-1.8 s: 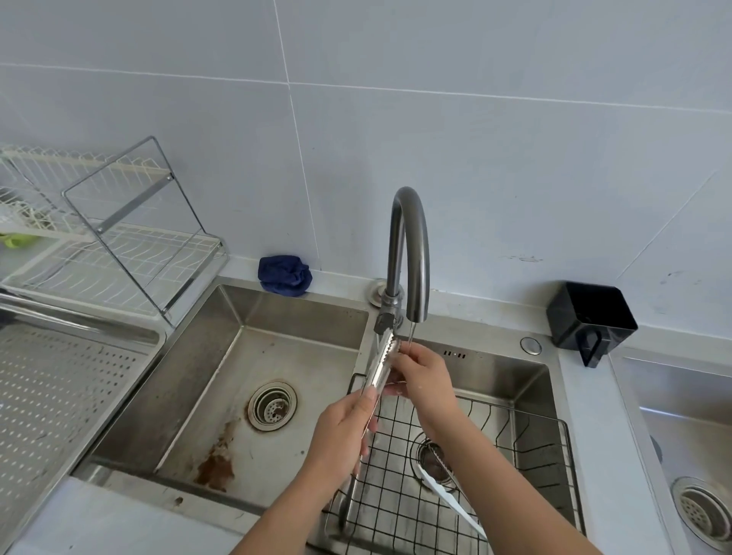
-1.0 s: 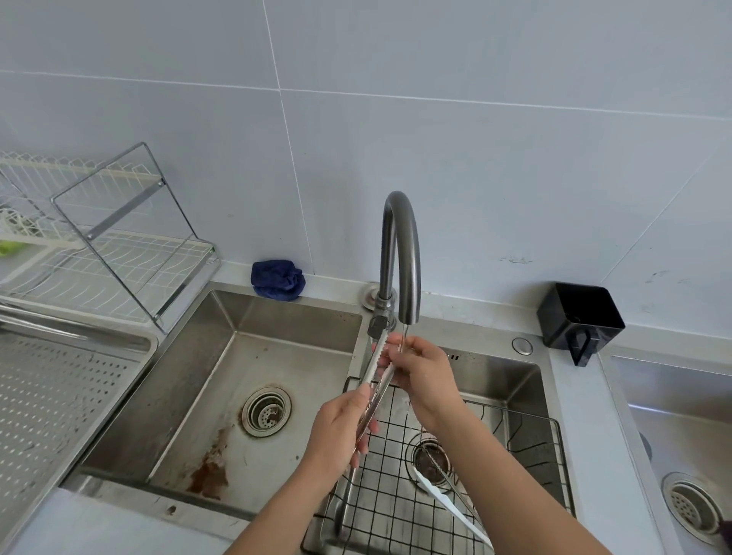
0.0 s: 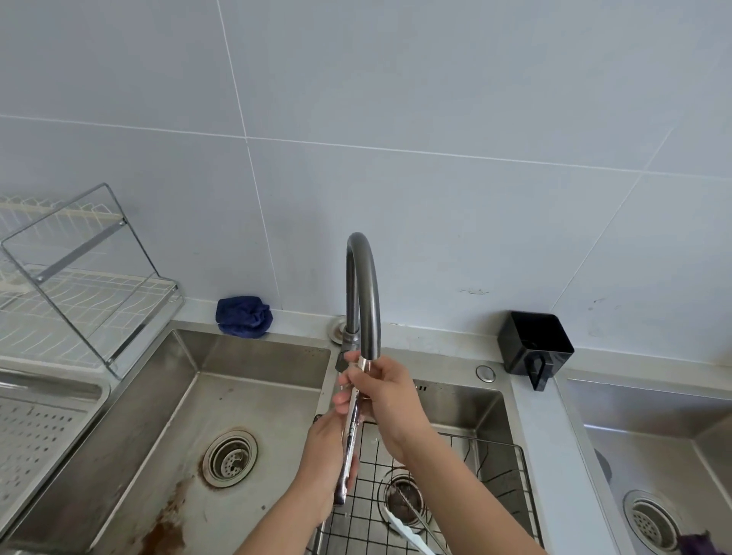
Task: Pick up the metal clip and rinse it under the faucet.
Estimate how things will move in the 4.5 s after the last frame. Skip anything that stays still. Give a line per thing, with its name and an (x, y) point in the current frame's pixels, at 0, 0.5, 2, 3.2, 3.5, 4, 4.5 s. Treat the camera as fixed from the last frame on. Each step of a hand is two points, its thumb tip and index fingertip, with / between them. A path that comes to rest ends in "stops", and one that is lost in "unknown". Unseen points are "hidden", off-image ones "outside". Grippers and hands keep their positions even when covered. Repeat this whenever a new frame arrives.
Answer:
metal tongs: (349, 433) (355, 441) (380, 439) (343, 392) (332, 380) (407, 431) (419, 504)
left hand: (346, 403)/(364, 429) (366, 396)/(377, 426) (366, 374)/(378, 366) (317, 364)/(306, 346) (309, 348)/(303, 341) (336, 453)/(325, 417) (338, 508)/(332, 462)
right hand: (352, 368)/(346, 368) (358, 382)/(350, 383) (367, 424)/(378, 397) (324, 371)/(336, 381) (315, 390)/(327, 368) (383, 436)/(392, 421) (403, 518)/(423, 488)

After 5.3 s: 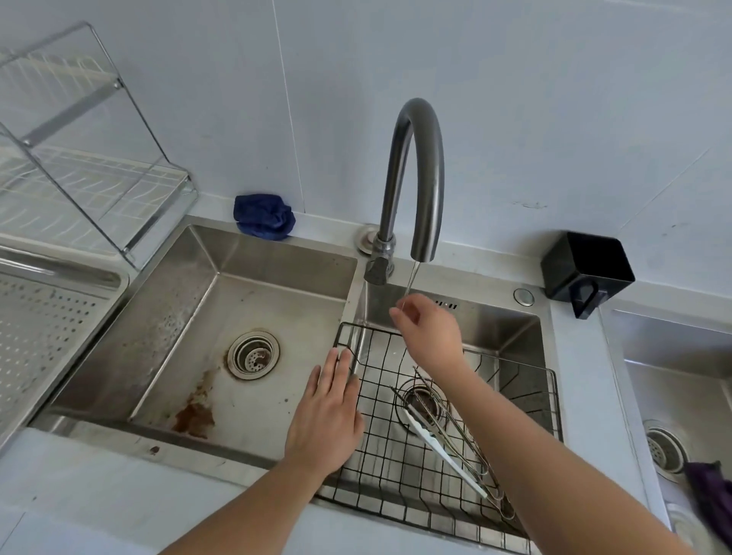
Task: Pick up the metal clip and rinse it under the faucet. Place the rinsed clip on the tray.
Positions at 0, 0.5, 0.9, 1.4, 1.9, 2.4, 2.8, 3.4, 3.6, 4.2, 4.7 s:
metal tongs: (448, 441) (448, 441) (448, 441) (448, 441) (448, 441) (448, 441) (433, 431) (413, 413) (418, 424) (352, 378) (214, 372)
white tongs: (457, 452) (457, 452) (457, 452) (457, 452) (457, 452) (496, 466) (482, 460) (494, 458) (505, 453) (437, 395) (282, 365)
left hand: (355, 410)/(348, 377) (355, 406)/(346, 361) (356, 409)/(347, 362) (357, 408)/(346, 365) (360, 424)/(358, 387) (431, 404)/(403, 403) (412, 405)/(406, 421) (400, 385)/(400, 400) (397, 382)/(405, 401) (316, 358)/(331, 368) (144, 369)/(164, 376)
right hand: (394, 307)/(397, 308) (374, 262)/(389, 288) (378, 254)/(388, 272) (398, 277)/(398, 297) (490, 424)/(485, 424) (510, 472)/(496, 462) (498, 464)/(483, 447) (512, 450)/(498, 441) (522, 452)/(509, 444) (461, 391)/(450, 398) (332, 358)/(322, 363)

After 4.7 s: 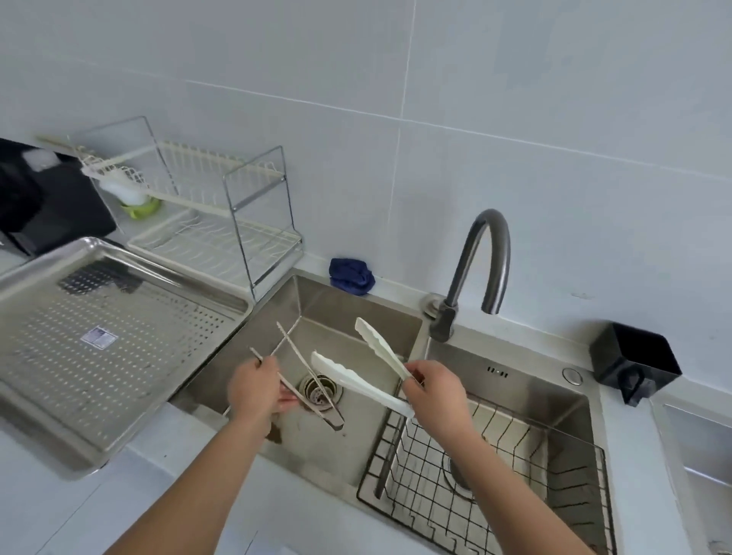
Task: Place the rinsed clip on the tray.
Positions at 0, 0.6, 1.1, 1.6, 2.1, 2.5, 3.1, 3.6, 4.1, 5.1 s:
metal tongs: (307, 386) (70, 394) (76, 374) (83, 364) (69, 357) (65, 352) stops
metal tongs: (509, 501) (509, 501) (509, 501) (509, 501) (509, 501) (509, 501) (509, 501) (509, 501) (509, 501) (497, 488)
white tongs: (381, 373) (166, 343) (162, 326) (159, 337) (135, 333) stops
left hand: (271, 367)/(282, 376) (24, 372)/(42, 377) (35, 349)/(45, 360) (55, 338)/(55, 353) (53, 328)/(50, 331) (96, 322)/(102, 307) (218, 364)/(231, 340) (342, 442)/(348, 415) (417, 453)/(422, 420) (416, 468)/(415, 432)
right hand: (410, 382)/(401, 385) (189, 343)/(178, 353) (175, 320)/(174, 321) (171, 328)/(176, 324) (148, 329)/(158, 321) (154, 332)/(173, 319) (255, 400)/(281, 385) (401, 483)/(420, 462) (476, 503)/(486, 486) (500, 506)/(510, 485)

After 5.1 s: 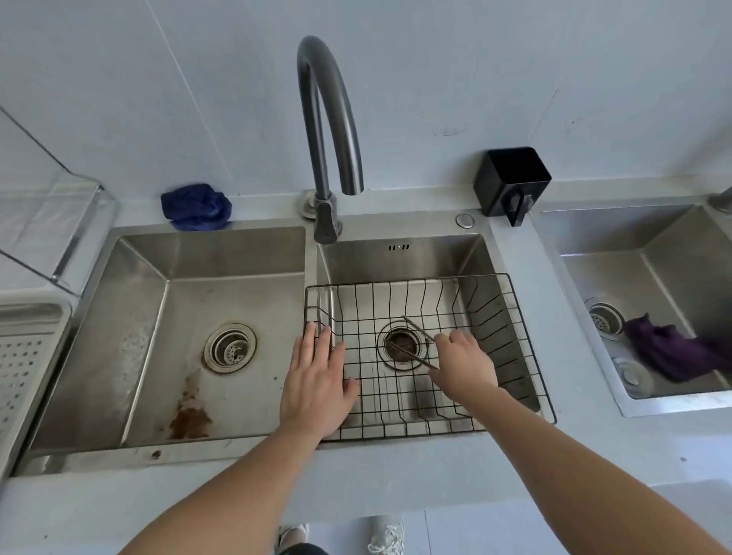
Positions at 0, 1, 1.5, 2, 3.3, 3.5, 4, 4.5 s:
metal tongs: (429, 352) (328, 345) (148, 381) outside outside outside outside outside
left hand: (350, 380)/(338, 346) (220, 423)/(188, 381) outside outside outside outside outside outside
right hand: (435, 367)/(439, 344) (331, 370)/(334, 331) (139, 420)/(150, 378) outside outside outside outside outside

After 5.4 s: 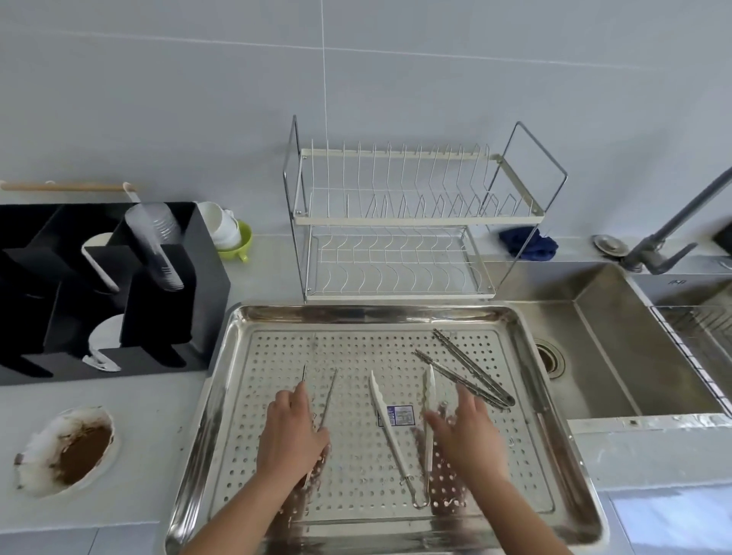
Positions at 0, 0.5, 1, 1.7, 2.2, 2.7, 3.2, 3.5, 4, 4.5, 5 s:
metal tongs: (313, 423) (306, 425) (305, 424) (299, 433) stops
metal tongs: (469, 372) (459, 366) (392, 387) (355, 434) (351, 436) stops
left hand: (327, 423)/(300, 378) (322, 419)/(290, 381) (320, 420)/(287, 380) (318, 429)/(278, 389) (312, 431)/(281, 396) (313, 430)/(280, 397) (314, 431)/(282, 399) (316, 429)/(281, 399) (270, 426)/(267, 403) (270, 424)/(269, 398) (270, 424)/(270, 397)
right hand: (420, 409)/(460, 380) (458, 382)/(469, 366) (383, 401)/(402, 391) (335, 439)/(372, 410) (335, 442)/(363, 420) (333, 441)/(365, 415) (333, 442)/(364, 417) (332, 441)/(365, 414) (413, 438)/(444, 414) (398, 449)/(441, 416) (390, 451)/(436, 419)

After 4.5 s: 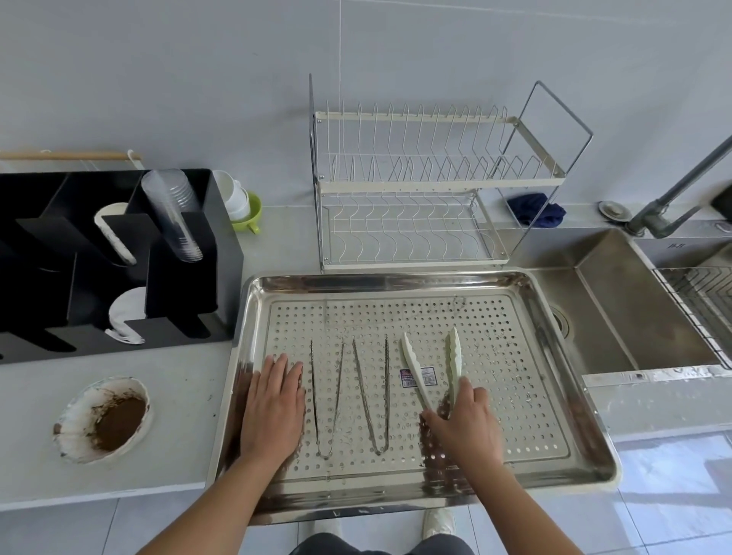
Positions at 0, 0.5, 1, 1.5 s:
right hand: (423, 408)/(463, 376) (415, 410)/(457, 379) (408, 410)/(465, 379) (457, 375)/(470, 368)

